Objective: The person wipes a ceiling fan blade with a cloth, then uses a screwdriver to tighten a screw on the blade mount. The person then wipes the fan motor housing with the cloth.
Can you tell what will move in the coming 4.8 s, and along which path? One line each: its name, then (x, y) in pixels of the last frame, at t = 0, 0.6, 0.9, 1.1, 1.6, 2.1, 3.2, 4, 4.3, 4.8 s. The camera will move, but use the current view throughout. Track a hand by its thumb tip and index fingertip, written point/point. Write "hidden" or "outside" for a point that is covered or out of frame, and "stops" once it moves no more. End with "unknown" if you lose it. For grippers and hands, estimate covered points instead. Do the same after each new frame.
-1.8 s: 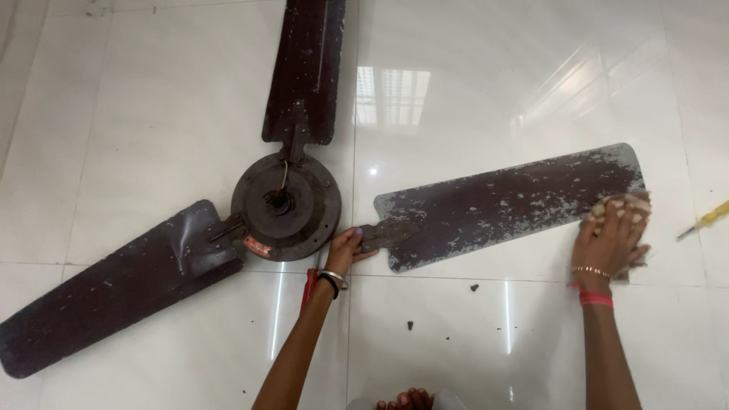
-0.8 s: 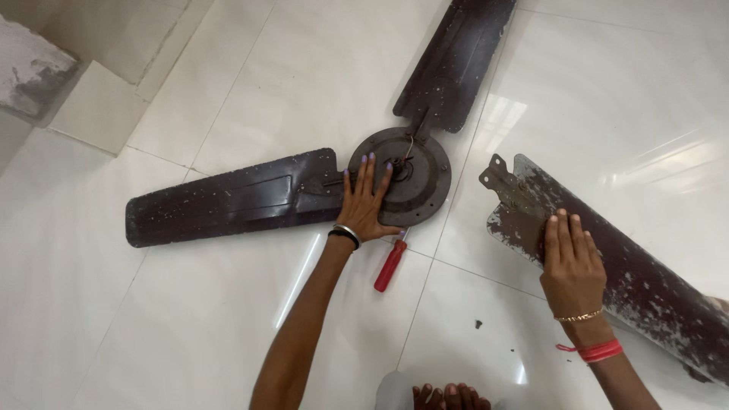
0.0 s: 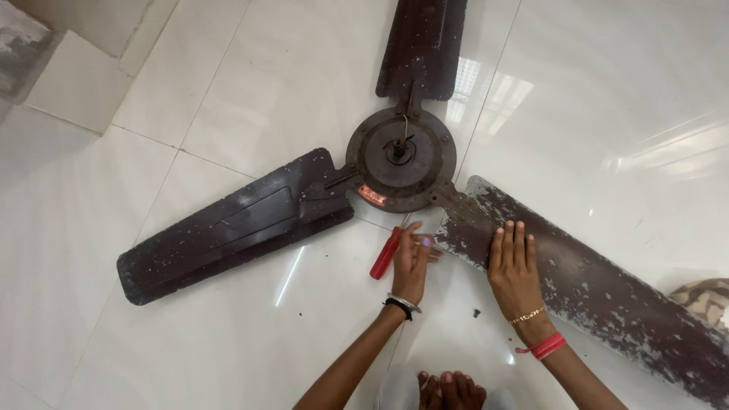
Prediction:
fan blade with peeling paint: (587, 285) (587, 278) (583, 269) (592, 261) (592, 258) (593, 269) (592, 273) stops
small dark screw: (555, 305) (555, 305) (555, 305) (543, 291) (511, 254) (478, 216) (448, 188) hidden hidden hidden
left hand: (427, 241)/(423, 225) (452, 237)/(459, 239) (452, 238)/(460, 235) (455, 237)/(463, 235) (457, 232)/(462, 233) (462, 212)/(468, 219) (461, 218)/(469, 229) stops
right hand: (502, 258)/(501, 229) (499, 248)/(500, 223) (499, 245)/(500, 220) (501, 252)/(507, 222) (550, 305)/(552, 299) (483, 222)/(483, 213) (448, 186)/(441, 177) (438, 191)/(452, 185) (435, 186)/(457, 193) (445, 188)/(451, 181)

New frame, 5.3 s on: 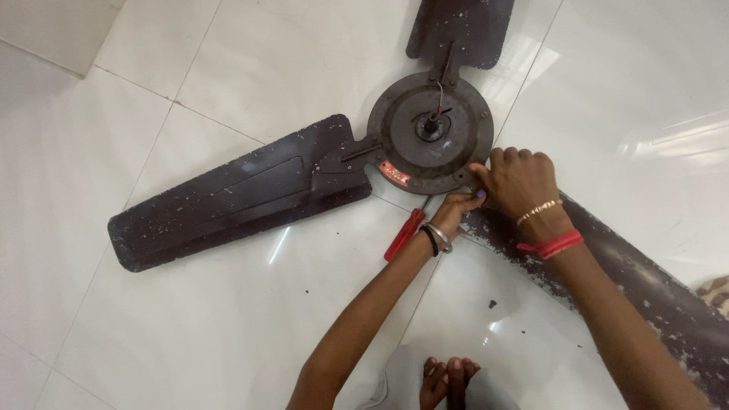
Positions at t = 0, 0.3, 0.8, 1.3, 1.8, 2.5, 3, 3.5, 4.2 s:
fan blade with peeling paint: (621, 273) (607, 282) (626, 291) (614, 276) (615, 278) (617, 280) (606, 278) (601, 277) (592, 287)
small dark screw: (492, 303) (492, 295) (492, 279) (458, 185) hidden hidden hidden hidden (466, 170)
left hand: (481, 195)/(487, 202) (481, 197)/(484, 209) (483, 193)/(486, 204) (479, 200)/(491, 198) (476, 199)/(490, 199) (479, 197)/(490, 195) (478, 197)/(486, 190) (470, 193)/(481, 186) (410, 200)/(419, 200)
right hand: (475, 170)/(504, 178) (488, 281)/(500, 289) (496, 288)/(495, 276) (465, 187)/(457, 178) (461, 187)/(458, 179) (457, 180)/(473, 177) (456, 183)/(477, 181) (451, 180)/(472, 180) (405, 260)/(388, 244)

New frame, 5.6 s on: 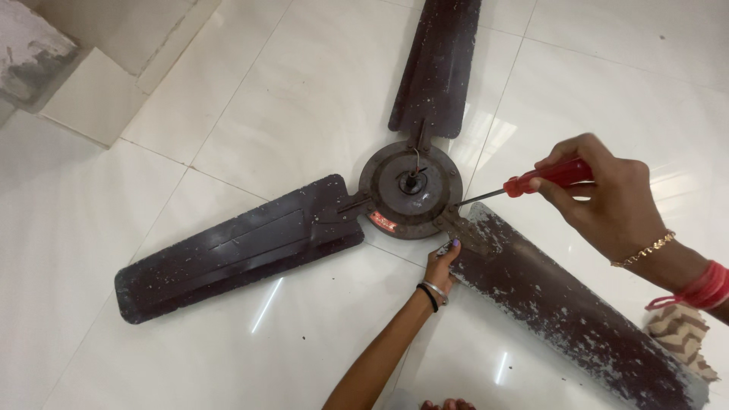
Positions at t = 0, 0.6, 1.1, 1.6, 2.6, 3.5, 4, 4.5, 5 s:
fan blade with peeling paint: (564, 307) (574, 307) (571, 309) (575, 314) (581, 318) (577, 312) stops
red screwdriver: (541, 179) (530, 173) (520, 175) (510, 171) (499, 164) (494, 171) (487, 161) (491, 159) (494, 160)
left hand: (458, 242)/(460, 243) (452, 237)/(452, 241) (452, 239)/(445, 244) (454, 238)/(448, 244) (455, 236)/(458, 238) stops
right hand: (539, 183)/(560, 159) (530, 182)/(544, 164) (524, 186)/(529, 164) (520, 181)/(511, 158) (493, 165)/(511, 139) (487, 156)/(526, 155) (491, 164)/(494, 144) (490, 158)/(498, 132) (494, 155)/(501, 139)

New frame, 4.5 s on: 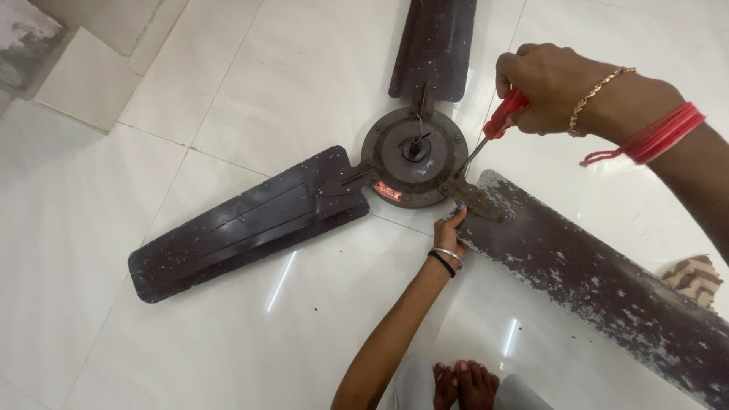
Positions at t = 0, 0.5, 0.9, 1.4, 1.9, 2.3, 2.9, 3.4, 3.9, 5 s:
red screwdriver: (501, 118) (505, 119) (494, 132) (499, 126) (507, 118) (507, 128) (500, 121) (503, 113) (509, 120) (502, 143)
right hand: (500, 118)/(508, 88) (504, 115)/(511, 96) (487, 112)/(518, 111) (499, 115)/(531, 115) (516, 117)/(522, 97) (505, 124)/(526, 99) (486, 121)/(511, 78) (497, 103)/(534, 100) (516, 125)/(518, 105) (497, 135)/(529, 139)

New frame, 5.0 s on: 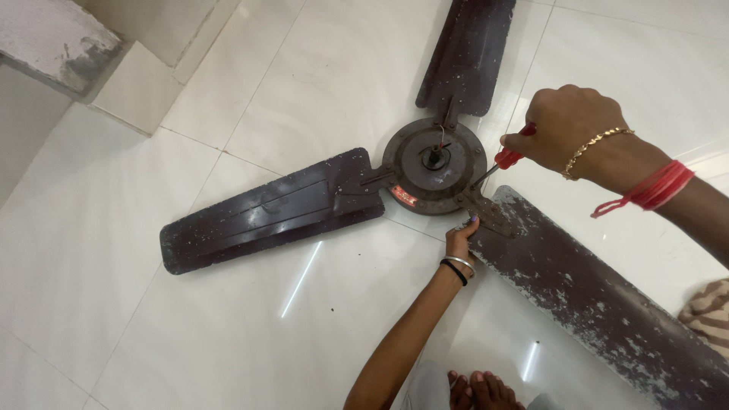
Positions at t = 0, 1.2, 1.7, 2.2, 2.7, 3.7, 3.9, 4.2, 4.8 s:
red screwdriver: (514, 150) (519, 163) (519, 162) (535, 158) (524, 150) (489, 140) (490, 141) (491, 151) (499, 154)
left hand: (475, 217)/(481, 220) (476, 222)/(475, 212) (477, 223)/(475, 212) (457, 215)/(457, 208) (519, 171)/(518, 139) (489, 156)/(487, 128) (502, 162)/(490, 126) (504, 159)/(502, 139) (514, 174)/(506, 128)
right hand: (508, 142)/(540, 147) (542, 165)/(535, 158) (544, 161)/(537, 151) (550, 154)/(555, 150) (543, 152)/(548, 144) (496, 154)/(491, 125) (505, 145)/(505, 124) (485, 143)/(531, 141) (495, 143)/(538, 138)

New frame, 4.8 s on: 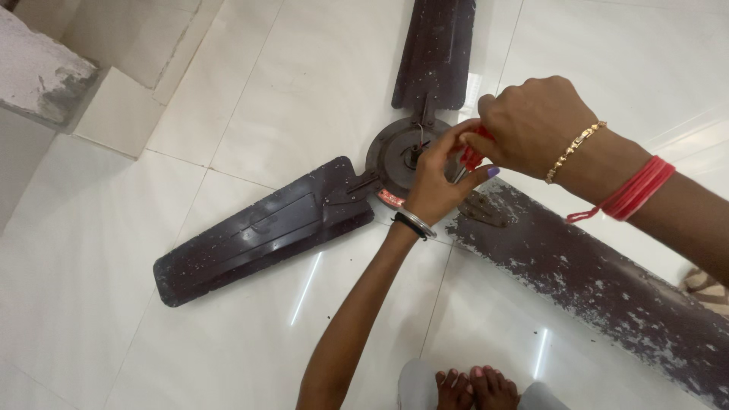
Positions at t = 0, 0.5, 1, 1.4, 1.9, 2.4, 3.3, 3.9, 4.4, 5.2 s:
fan blade with peeling paint: (587, 284) (587, 284) (587, 284) (587, 284) (587, 284) (587, 284) (573, 299) (569, 312) (510, 318) (504, 318)
red screwdriver: (475, 149) (468, 138) (468, 140) (473, 145) (463, 137) (467, 137) (451, 135) (437, 155) hidden hidden
left hand: (492, 169)/(480, 123) (473, 147)/(453, 104) (491, 164)/(472, 123) (480, 154)/(483, 136) (477, 154)/(461, 118) (474, 151)/(474, 131) (464, 155)/(464, 138) (466, 163)/(452, 138) (457, 172)/(451, 153) (467, 156)/(460, 155)
right hand: (470, 139)/(514, 130) (459, 144)/(482, 123) (450, 135)/(501, 133) (473, 147)/(476, 119) (445, 139)/(485, 119) (482, 141)/(472, 121) (441, 139)/(465, 124) (426, 157)/(439, 146) (399, 150)/(406, 167) (415, 112)/(443, 150)

